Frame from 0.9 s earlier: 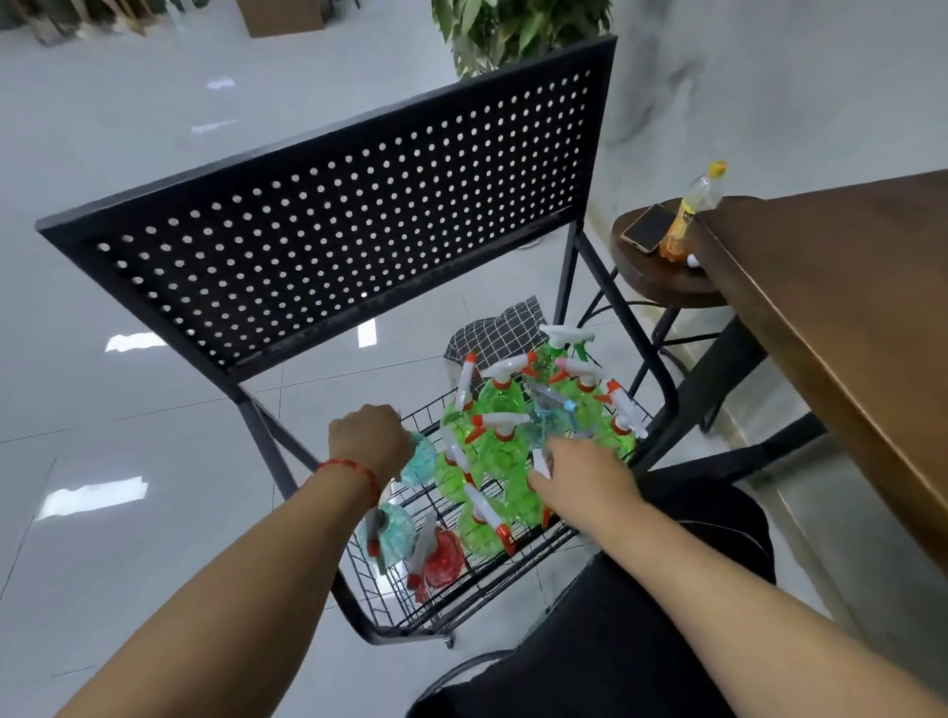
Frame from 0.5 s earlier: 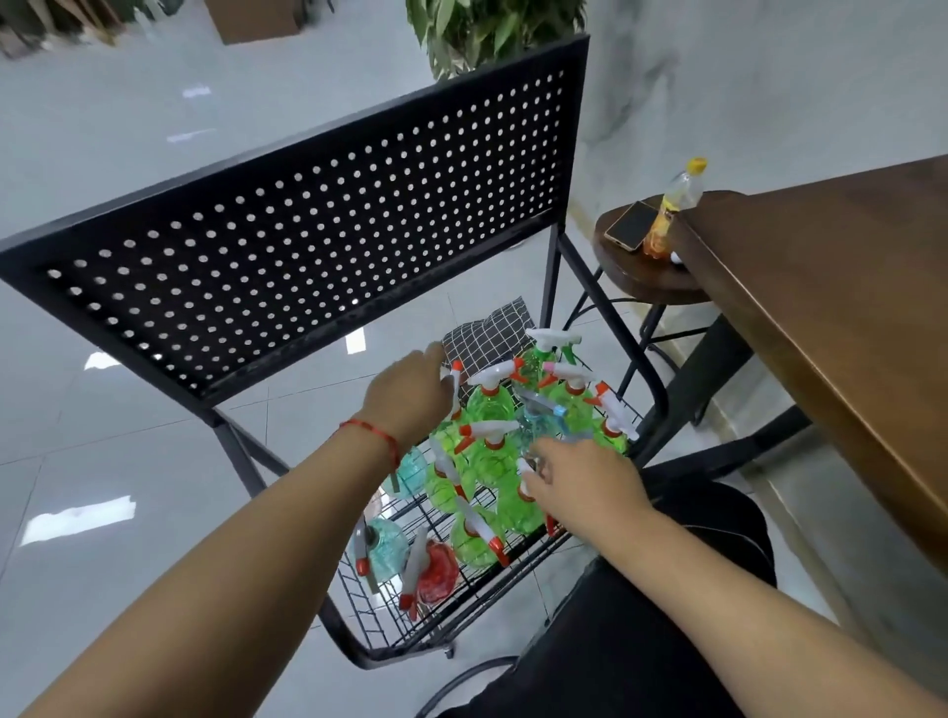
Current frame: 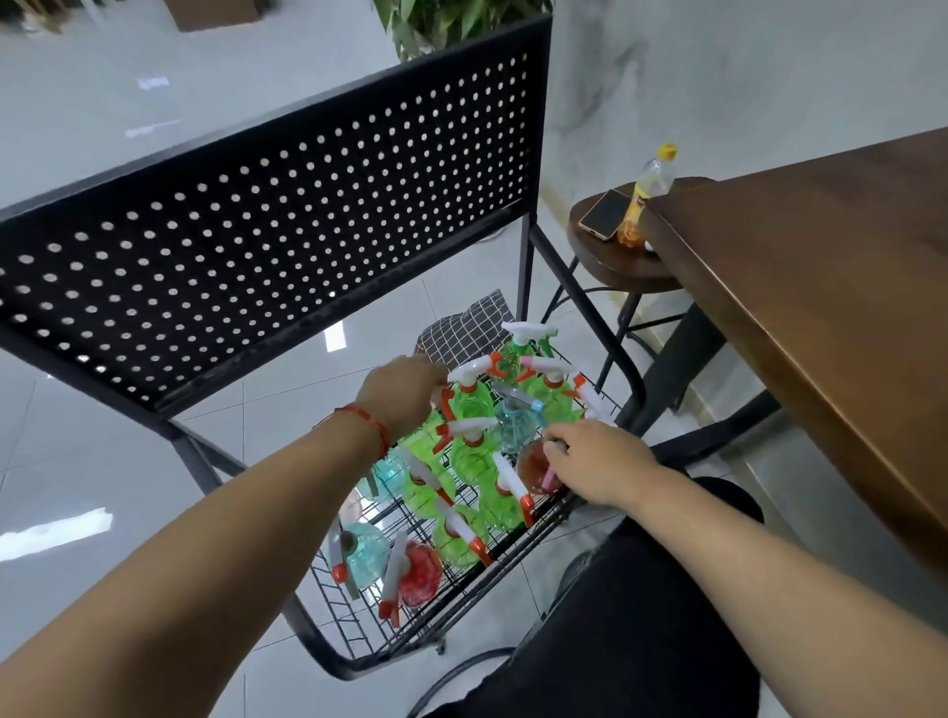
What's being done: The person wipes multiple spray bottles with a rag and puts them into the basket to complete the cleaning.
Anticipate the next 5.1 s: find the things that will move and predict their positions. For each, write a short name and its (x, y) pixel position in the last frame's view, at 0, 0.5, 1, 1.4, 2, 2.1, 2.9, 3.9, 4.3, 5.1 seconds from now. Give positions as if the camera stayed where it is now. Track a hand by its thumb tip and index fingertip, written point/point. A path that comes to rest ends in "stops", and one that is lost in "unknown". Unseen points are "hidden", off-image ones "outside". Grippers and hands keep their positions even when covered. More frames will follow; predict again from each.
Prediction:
green spray bottle with red nozzle: (588, 409) (587, 415) (585, 428) (584, 428) (589, 426) (589, 426) (589, 426) (589, 426) (586, 425) (591, 433)
green spray bottle with white nozzle: (521, 348) (521, 348) (521, 348) (521, 348) (521, 348) (521, 348) (505, 371) stops
left hand: (423, 395)/(441, 383) (486, 404)/(473, 400) (463, 412)/(473, 414) (464, 410)/(472, 412) (472, 364)/(493, 361) (473, 362)/(491, 362) (490, 345)/(502, 333) (482, 343)/(515, 338) (429, 366)/(447, 360) (311, 453)/(349, 439)
right hand: (553, 442)/(545, 456) (595, 393)/(595, 375) (601, 405)/(592, 416) (629, 420)/(600, 426) (551, 367)/(537, 370) (550, 360)/(544, 378) (569, 357)/(551, 355) (599, 365)/(615, 383) (608, 418)/(625, 420) (462, 494)/(473, 489)

